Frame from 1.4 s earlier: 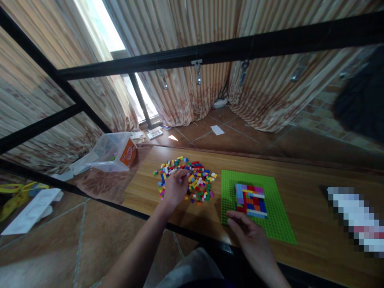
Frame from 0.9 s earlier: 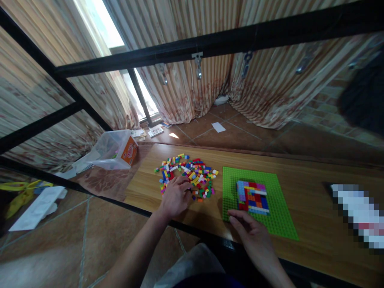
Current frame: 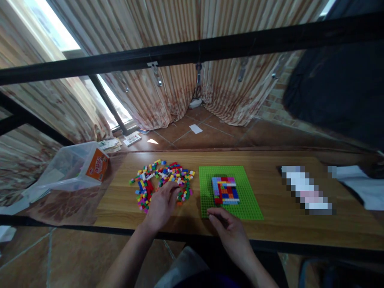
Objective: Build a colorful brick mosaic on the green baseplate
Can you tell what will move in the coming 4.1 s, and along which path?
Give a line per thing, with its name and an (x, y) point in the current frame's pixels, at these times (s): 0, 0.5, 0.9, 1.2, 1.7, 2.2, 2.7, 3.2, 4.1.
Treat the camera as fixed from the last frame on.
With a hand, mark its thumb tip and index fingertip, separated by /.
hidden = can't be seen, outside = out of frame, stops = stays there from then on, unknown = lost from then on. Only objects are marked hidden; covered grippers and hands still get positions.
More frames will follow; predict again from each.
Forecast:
left hand: (180, 190)/(181, 191) (223, 217)/(218, 217) (226, 215)/(224, 215) (215, 208)/(214, 190) (217, 210)/(214, 185) (217, 210)/(213, 183) (218, 211)/(217, 186) (218, 212)/(216, 187) (171, 187)/(174, 179)
right hand: (211, 216)/(206, 213) (220, 222)/(212, 218) (227, 221)/(219, 220) (243, 210)/(238, 206) (237, 192)/(233, 190) (226, 187)/(224, 186) (225, 187)/(227, 186) (223, 182)/(229, 176) (230, 183)/(230, 177)

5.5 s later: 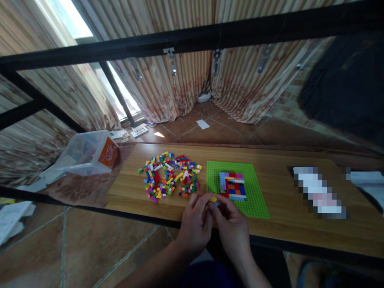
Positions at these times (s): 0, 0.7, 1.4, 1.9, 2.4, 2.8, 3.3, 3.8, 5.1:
yellow brick: (214, 199) (177, 193) (169, 191) hidden hidden hidden hidden hidden (219, 200)
small dark green brick: hidden hidden (191, 168) (191, 187) hidden hidden hidden hidden hidden
left hand: (211, 209)/(217, 197) (175, 198)/(182, 187) (170, 187)/(175, 184) (192, 192)/(193, 193) (187, 188)/(190, 188) (183, 180)/(185, 178) (202, 190)/(206, 190) (221, 196)/(228, 184) (222, 189)/(227, 187)
right hand: (210, 204)/(210, 197) (198, 181)/(194, 178) (189, 169)/(191, 170) (192, 188)/(192, 188) (232, 197)/(228, 190) (239, 188)/(236, 185) (233, 185)/(233, 181) (236, 184)/(237, 179) (228, 202)/(223, 190)

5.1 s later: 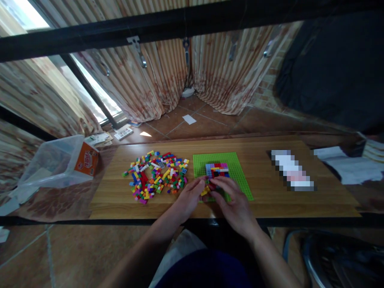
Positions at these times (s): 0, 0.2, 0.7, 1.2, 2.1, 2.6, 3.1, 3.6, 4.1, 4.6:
yellow brick: (204, 192) (210, 194) (224, 173) (222, 170) (219, 168) (220, 171) stops
left hand: (206, 181)/(212, 179) (210, 184)/(216, 180) (208, 191)/(209, 178) (216, 188)/(218, 172) (216, 185)/(219, 171) (210, 198)/(211, 176) (195, 214)/(199, 199) (213, 197)/(211, 179) (234, 187)/(231, 171) (219, 198)/(215, 178)
right hand: (214, 193)/(209, 182) (213, 197)/(207, 192) (227, 174)/(226, 171) (223, 172)/(223, 165) (222, 167)/(223, 162) (235, 166)/(235, 162) (225, 184)/(224, 175) (213, 186)/(211, 171) (212, 189)/(205, 174) (218, 188)/(212, 173)

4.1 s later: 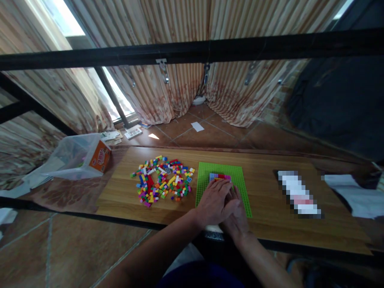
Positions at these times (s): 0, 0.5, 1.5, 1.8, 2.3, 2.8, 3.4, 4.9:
left hand: (238, 203)/(236, 186) (222, 212)/(220, 192) (194, 209)/(197, 209) (217, 219)/(224, 217) (208, 205)/(210, 191) (208, 206)/(212, 194) (209, 207)/(212, 194) (218, 200)/(223, 186)
right hand: (215, 202)/(210, 186) (221, 202)/(217, 186) (220, 219)/(216, 208) (223, 223)/(218, 215) (237, 188)/(234, 186) (235, 188)/(230, 185) (228, 180)/(233, 177) (234, 186)/(231, 181)

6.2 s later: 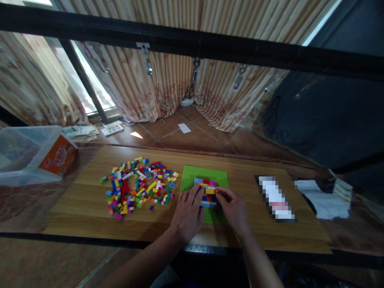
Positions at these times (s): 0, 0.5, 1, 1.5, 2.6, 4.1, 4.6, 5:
right hand: (216, 193)/(214, 189) (216, 192)/(213, 189) (215, 190)/(214, 191) (214, 190)/(216, 192) (215, 196)/(214, 187) (214, 191)/(210, 191) (210, 189)/(214, 185) (210, 187)/(212, 184)

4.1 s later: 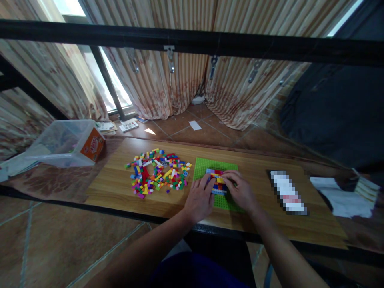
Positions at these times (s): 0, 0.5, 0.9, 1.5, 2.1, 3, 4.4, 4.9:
left hand: (213, 195)/(216, 180) (212, 196)/(220, 179) (212, 196)/(219, 178) (210, 191)/(214, 172) (230, 206)/(225, 176) (166, 210)/(171, 195) (136, 163)/(135, 157) (158, 154)/(162, 155)
right hand: (225, 179)/(221, 179) (221, 178)/(224, 175) (221, 176)/(223, 174) (235, 173)/(228, 174) (238, 182)/(231, 182) (197, 204)/(194, 201) (190, 202)/(189, 211) unknown

